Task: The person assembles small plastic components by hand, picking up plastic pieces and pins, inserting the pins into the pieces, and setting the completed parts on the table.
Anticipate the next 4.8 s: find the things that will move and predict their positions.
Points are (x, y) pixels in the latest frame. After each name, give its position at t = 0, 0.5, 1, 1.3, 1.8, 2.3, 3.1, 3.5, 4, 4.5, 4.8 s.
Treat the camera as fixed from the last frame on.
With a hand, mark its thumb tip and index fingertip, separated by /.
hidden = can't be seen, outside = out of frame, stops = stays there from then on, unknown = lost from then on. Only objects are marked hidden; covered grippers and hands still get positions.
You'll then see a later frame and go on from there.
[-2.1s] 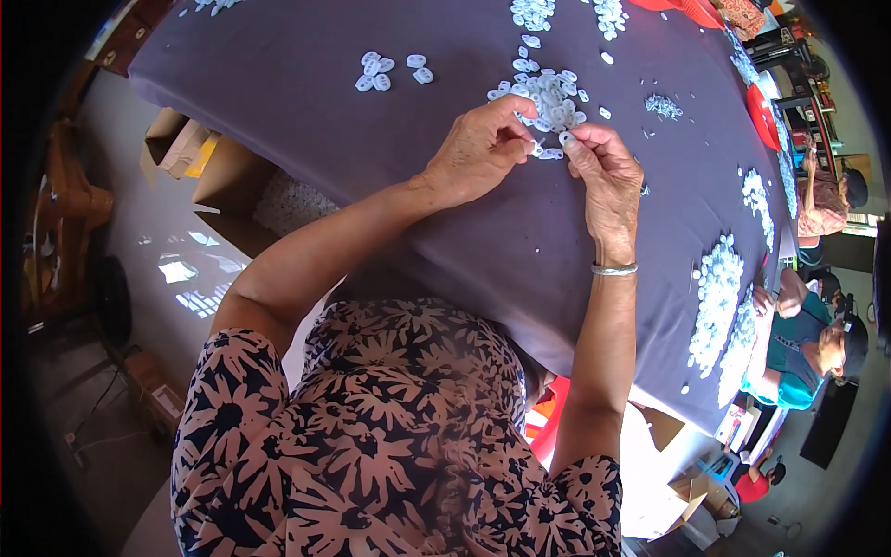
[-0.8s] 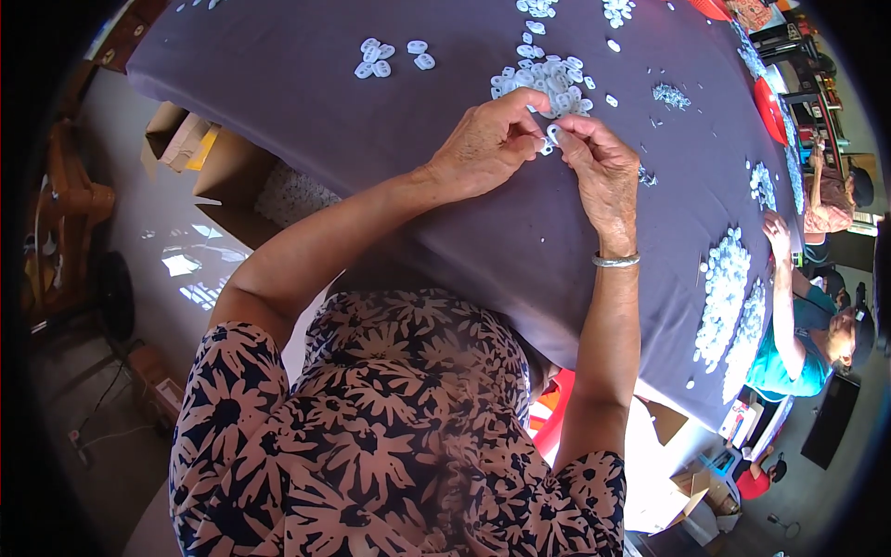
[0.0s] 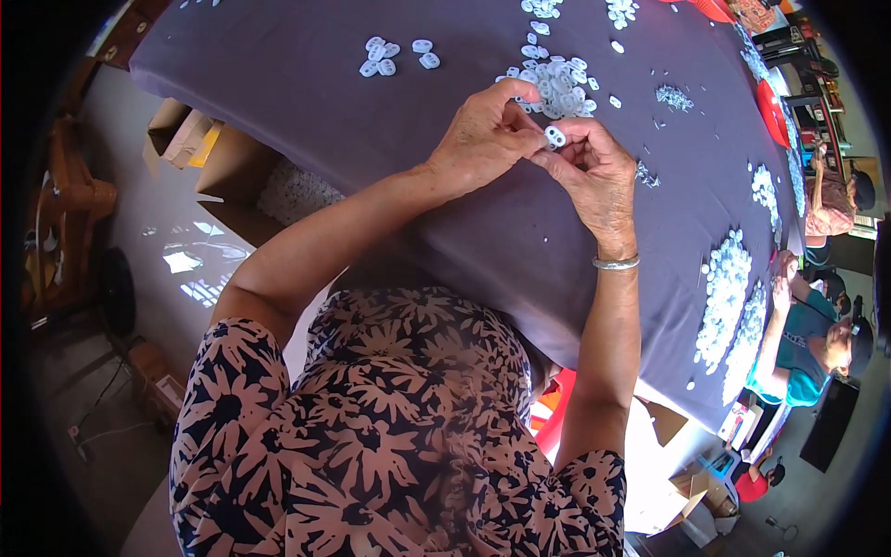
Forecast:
small white plastic base piece: (551, 139) (556, 144) (550, 153) (548, 154) (528, 119) (509, 87) (449, 66) stops
white oval plastic cap: (555, 135) (557, 143) (551, 152) (549, 153) hidden hidden hidden hidden hidden hidden hidden
left hand: (538, 135)/(542, 104) (553, 137)/(557, 122) (549, 144)/(557, 121) (546, 143)/(567, 127) (542, 146)/(569, 128) (505, 85)/(512, 77) (510, 120)/(536, 100) (526, 134)/(538, 116) (541, 137)/(547, 127) (545, 141)/(552, 132) (547, 141)/(564, 131)
right hand: (545, 152)/(553, 134) (543, 153)/(554, 128) (529, 157)/(552, 146) (528, 157)/(552, 151) (528, 157)/(550, 159) (615, 126)/(616, 140) (557, 145)/(563, 134) (564, 139)/(568, 135) (553, 140)/(556, 138) (561, 134)/(556, 139) (575, 131)/(551, 142)

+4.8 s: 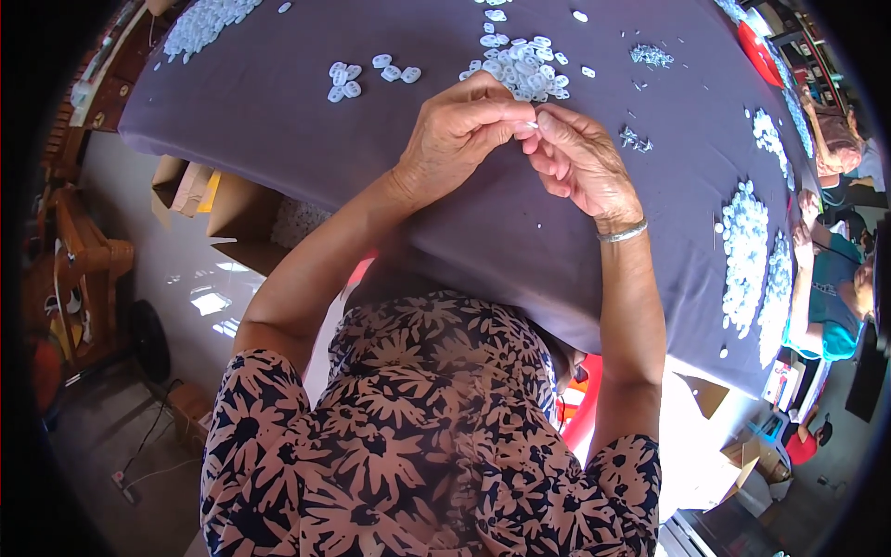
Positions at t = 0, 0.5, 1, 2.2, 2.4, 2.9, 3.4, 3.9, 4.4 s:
small white plastic base piece: (532, 125) (526, 115) (520, 115) (520, 113) (530, 123) (528, 117) (529, 125) (527, 128) (511, 109)
thin metal pin: hidden hidden hidden hidden hidden (536, 101) (530, 114) (524, 121) hidden
left hand: (521, 127)/(533, 113) (517, 125)/(530, 109) (514, 121)/(523, 105) (514, 115)/(525, 105) (525, 124)/(535, 113) (524, 117)/(523, 92) (523, 124)/(517, 85) (521, 127)/(505, 83) (503, 108)/(491, 75)
right hand: (546, 111)/(526, 127) (538, 116)/(529, 114) (529, 123)/(523, 118) (620, 138)/(631, 141) (597, 143)/(602, 147) (549, 100)/(543, 96) (536, 109)/(531, 105) (527, 113)/(526, 115) (571, 89)/(560, 94)

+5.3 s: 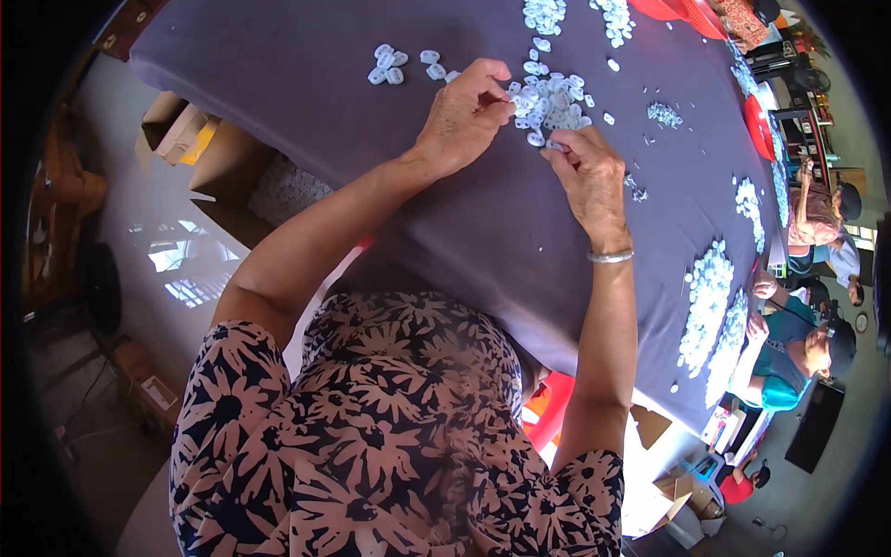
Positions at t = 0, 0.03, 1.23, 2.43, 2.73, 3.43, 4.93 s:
small white plastic base piece: (512, 106) (514, 107) (537, 145) (546, 165) (546, 166) (544, 168) (556, 160)
white oval plastic cap: (555, 145) (555, 151) (603, 165) (565, 149) (560, 150) (556, 151) (554, 159)
left hand: (512, 108)/(508, 82) (513, 110)/(509, 84) (527, 142)/(534, 118) (536, 160)/(545, 135) (536, 160)/(544, 136) (536, 162)/(546, 136) (548, 152)/(552, 140)
right hand: (551, 149)/(558, 135) (551, 155)/(557, 140) (599, 163)/(601, 153) (572, 152)/(570, 143) (570, 150)/(566, 143) (566, 153)/(563, 145) (537, 166)/(556, 149)

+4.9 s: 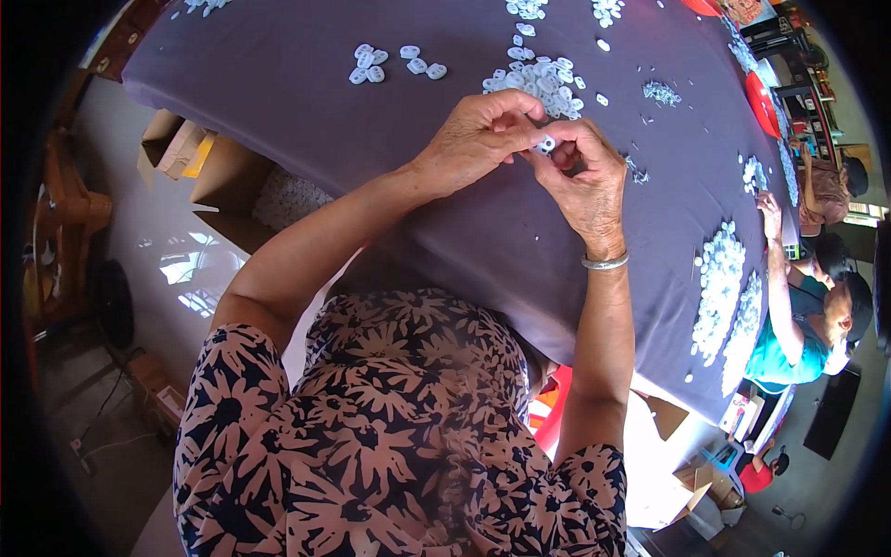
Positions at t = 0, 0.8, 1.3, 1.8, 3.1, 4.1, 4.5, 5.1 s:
small white plastic base piece: (546, 143) (545, 160) (544, 158) hidden (434, 45) stops
small white plastic base piece: (552, 128) (552, 128) (552, 128) (552, 128) (552, 128) (566, 132) (536, 134) (539, 143)
left hand: (540, 136)/(544, 125) (539, 148)/(548, 133) (538, 149)/(556, 133) (531, 155)/(553, 136) (489, 71)/(487, 54) (536, 139)/(539, 122) (533, 140)/(539, 102) (531, 139)/(538, 110)
right hand: (531, 152)/(548, 133) (522, 165)/(543, 148) (519, 164)/(548, 155) (516, 165)/(542, 170) (566, 128)/(568, 119) (570, 136)/(568, 124) (547, 140)/(549, 115) (553, 143)/(544, 119)

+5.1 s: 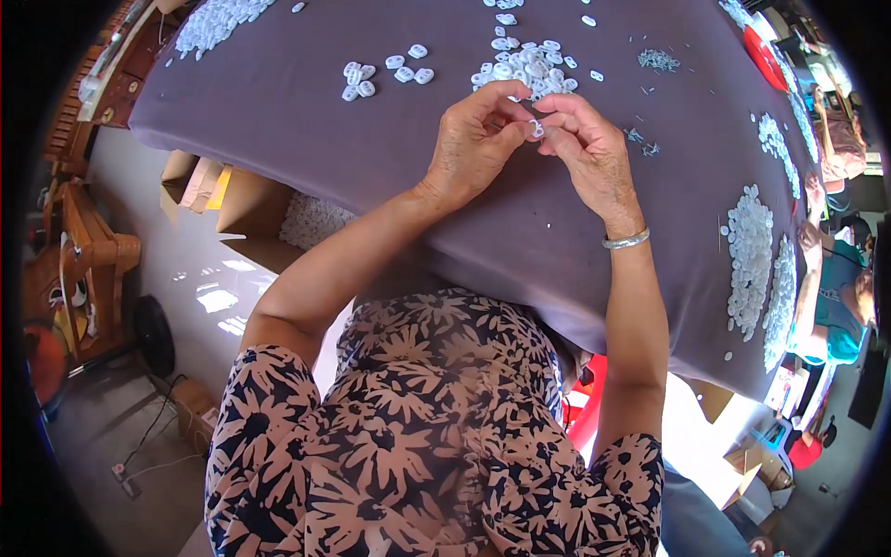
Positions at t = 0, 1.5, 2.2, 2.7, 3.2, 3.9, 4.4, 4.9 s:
left hand: (529, 127)/(530, 97) (521, 122)/(529, 108) (538, 138)/(548, 129) (542, 131)/(544, 108) (541, 127)/(536, 100) (543, 129)/(540, 101) (543, 128)/(541, 100) (536, 127)/(528, 95)
right hand: (551, 128)/(538, 104) (535, 130)/(548, 104) (648, 111)/(651, 108) (621, 102)/(626, 103) (559, 103)/(553, 104) (553, 107)/(547, 109) (548, 108)/(546, 116) (538, 107)/(542, 115)

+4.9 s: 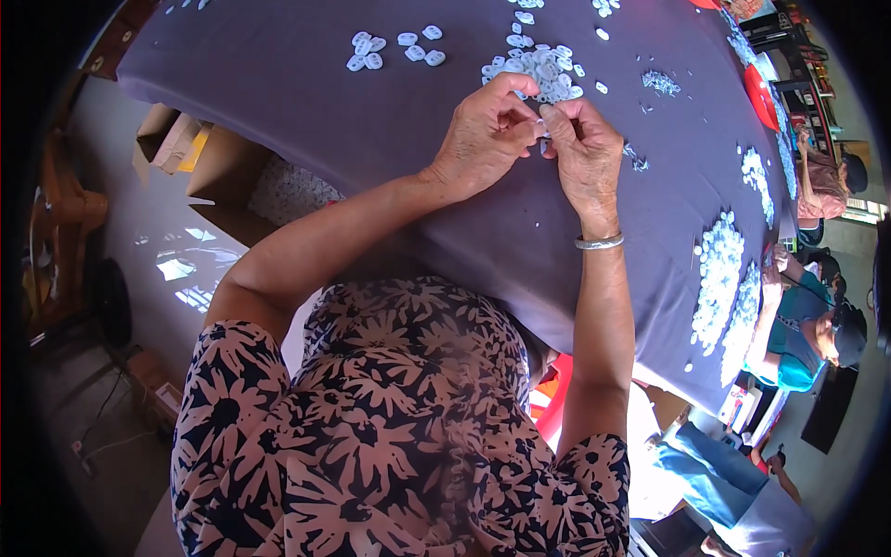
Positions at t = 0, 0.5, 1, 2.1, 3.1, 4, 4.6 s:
left hand: (539, 127)/(536, 95) (538, 126)/(533, 95) (536, 122)/(529, 94) (540, 126)/(535, 95) (497, 102)/(495, 78) (497, 104)/(496, 82) (506, 96)/(501, 73)
right hand: (544, 108)/(545, 117) (575, 98)/(556, 107) (574, 112)/(562, 117) (597, 106)/(571, 119) (576, 86)/(550, 122) (559, 95)/(549, 111) (603, 117)/(601, 123)

